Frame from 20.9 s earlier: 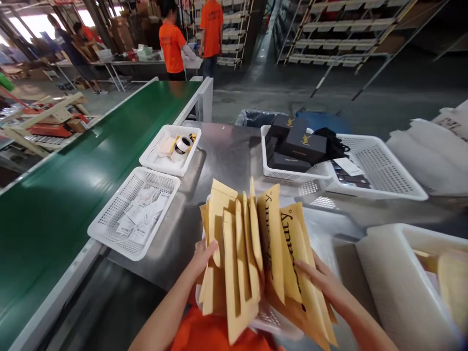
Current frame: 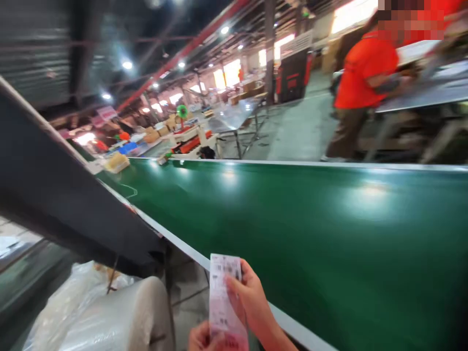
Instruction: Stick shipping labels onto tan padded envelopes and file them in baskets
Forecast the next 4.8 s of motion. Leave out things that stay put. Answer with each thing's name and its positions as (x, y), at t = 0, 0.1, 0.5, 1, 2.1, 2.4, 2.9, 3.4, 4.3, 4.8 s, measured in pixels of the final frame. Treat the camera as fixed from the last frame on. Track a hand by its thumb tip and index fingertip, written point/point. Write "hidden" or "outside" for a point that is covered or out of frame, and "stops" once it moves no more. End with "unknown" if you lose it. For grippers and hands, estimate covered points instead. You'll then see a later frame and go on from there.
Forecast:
long white shipping label sheet: (227, 300) (235, 332) outside hidden hidden hidden hidden hidden hidden hidden
right hand: (224, 281)/(227, 271) (236, 296)/(241, 284) unknown

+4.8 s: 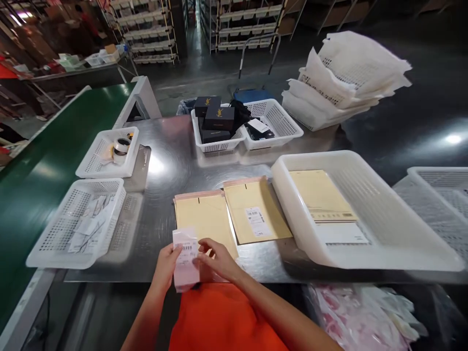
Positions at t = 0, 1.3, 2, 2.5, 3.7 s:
long white shipping label sheet: (186, 259) (193, 264) (218, 283) (191, 266) outside
pale pink label backing strip: hidden (214, 235) (251, 275) hidden hidden
left hand: (183, 242)/(186, 246) (187, 252)/(189, 247) (220, 258)/(208, 271) (201, 252)/(194, 263) outside
right hand: (199, 255)/(199, 248) (201, 240)/(195, 243) (254, 244)/(251, 260) (364, 300)/(345, 297) unknown

